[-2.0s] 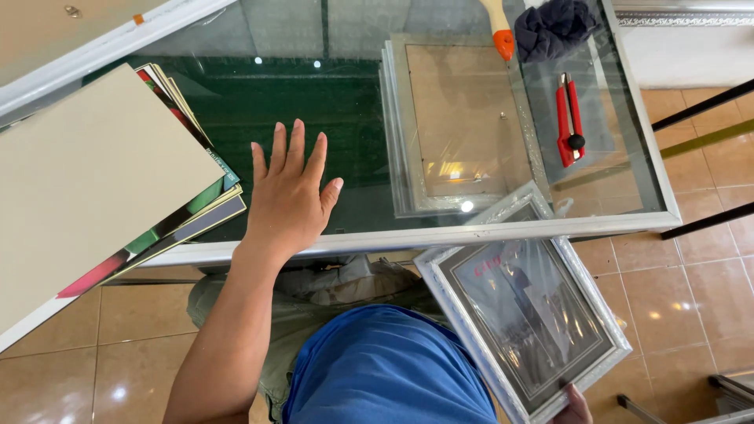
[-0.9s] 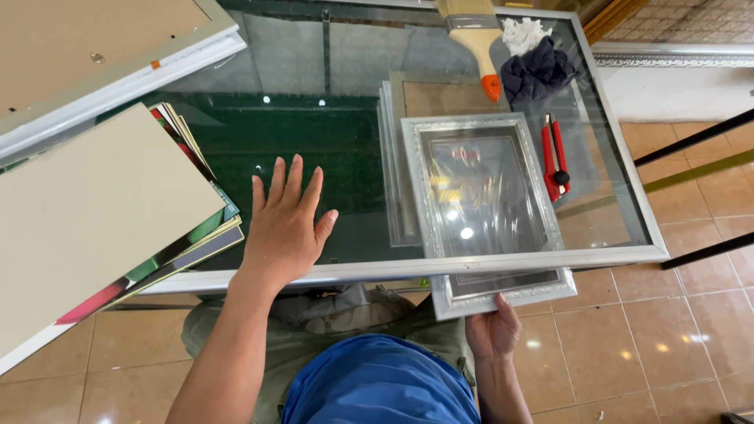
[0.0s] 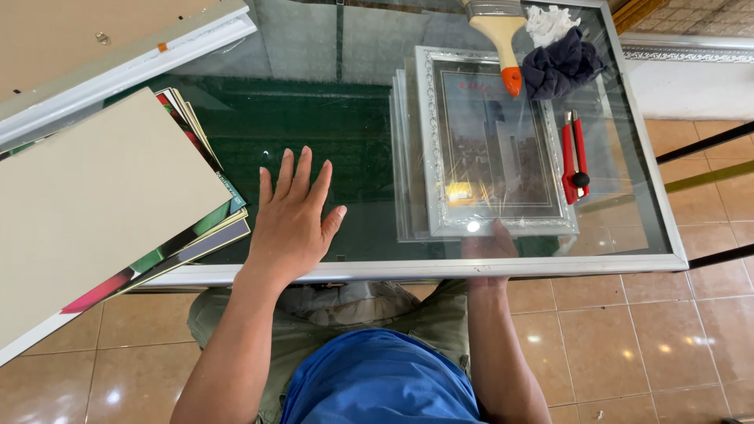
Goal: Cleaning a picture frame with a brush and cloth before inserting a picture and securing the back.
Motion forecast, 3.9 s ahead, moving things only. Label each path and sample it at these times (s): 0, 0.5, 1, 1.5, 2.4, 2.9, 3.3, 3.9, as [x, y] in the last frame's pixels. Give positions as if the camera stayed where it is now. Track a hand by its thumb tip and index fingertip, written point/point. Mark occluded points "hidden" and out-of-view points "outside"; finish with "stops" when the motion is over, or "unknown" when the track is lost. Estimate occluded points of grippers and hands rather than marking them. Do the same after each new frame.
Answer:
silver frame with skyscraper picture: [491, 139] [480, 141] [480, 143] [542, 146] stops
picture frame with brown backing: [88, 35] [88, 35] [88, 35] [88, 35] [88, 35] [90, 28] [87, 32] [67, 2]
left hand: [342, 204]/[329, 165] [340, 205]/[328, 166] [341, 206]/[327, 165] [339, 204]/[326, 164] [319, 199]/[313, 163] outside outside/[3, 132] outside
right hand: [500, 223]/[498, 212] [488, 223]/[483, 216] [495, 228]/[484, 234] [493, 237]/[479, 242] [457, 222]/[466, 178] [455, 224]/[466, 183] stops

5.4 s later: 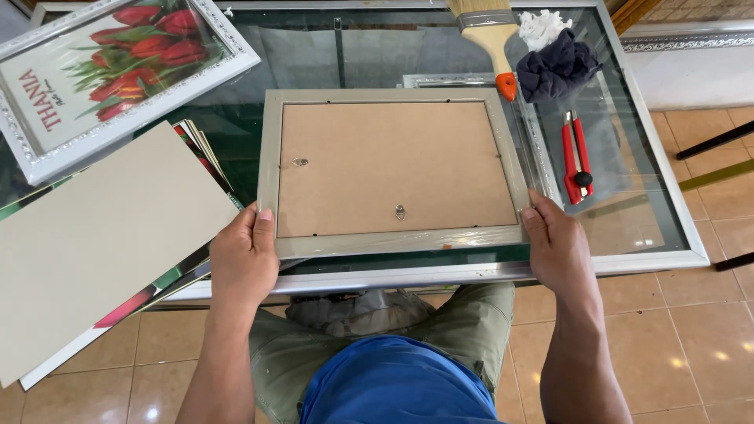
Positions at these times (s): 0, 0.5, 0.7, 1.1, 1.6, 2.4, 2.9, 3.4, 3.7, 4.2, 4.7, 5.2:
picture frame with brown backing: [391, 167] [377, 170] [378, 165] [380, 162] [375, 165] [367, 164] [340, 170] [303, 184] [301, 184] [306, 181] stops
red utility knife: [576, 158] [576, 158] [576, 158] [576, 158] [576, 158] [574, 147] [539, 86] [310, 111] [303, 106] [294, 162] [296, 226] [309, 193]
left hand: [263, 213]/[270, 207] [271, 227]/[258, 217] [273, 227]/[254, 209] [279, 229]/[257, 210] [279, 229]/[256, 212] [274, 228]/[254, 205] [267, 228]/[255, 206] [258, 229]/[248, 210] [259, 229]/[248, 211] [257, 228]/[248, 210] [251, 231]/[246, 211] [253, 229]/[242, 206]
right hand: [525, 210]/[520, 192] [511, 220]/[522, 203] [509, 222]/[521, 206] [513, 221]/[524, 204] [514, 221]/[522, 206] [577, 178]/[602, 181] [540, 133]/[541, 112] [322, 116]/[315, 98] [308, 112]/[305, 97] [298, 172]/[296, 154] [302, 246]/[300, 218] [329, 212]/[313, 177]

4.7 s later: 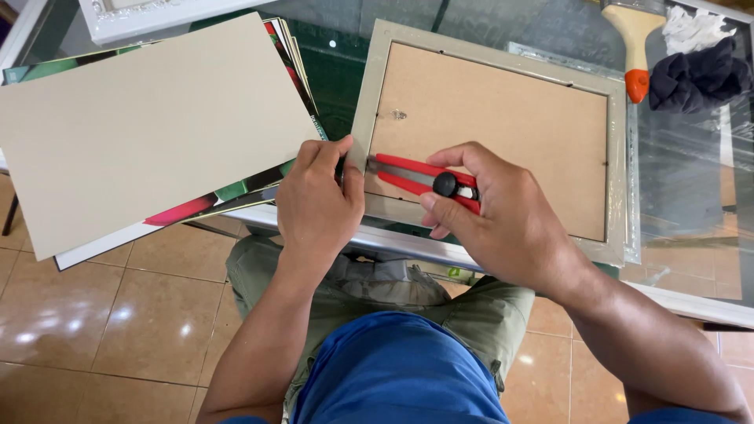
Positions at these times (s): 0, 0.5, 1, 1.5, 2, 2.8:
picture frame with brown backing: [492, 138] [493, 139] [498, 146] [500, 142] [506, 148] [505, 156]
red utility knife: [426, 179] [452, 147] [434, 80] [494, 83] [593, 105] [689, 131]
left hand: [347, 168]/[347, 144] [352, 167]/[346, 138] [368, 170]/[352, 139] [366, 171]/[355, 137] [371, 172]/[356, 140] [373, 174]/[356, 144]
right hand: [427, 203]/[429, 172] [465, 175]/[464, 131] [455, 104]/[428, 83] [512, 110]/[486, 78] [609, 134]/[589, 106] [690, 149]/[703, 121]

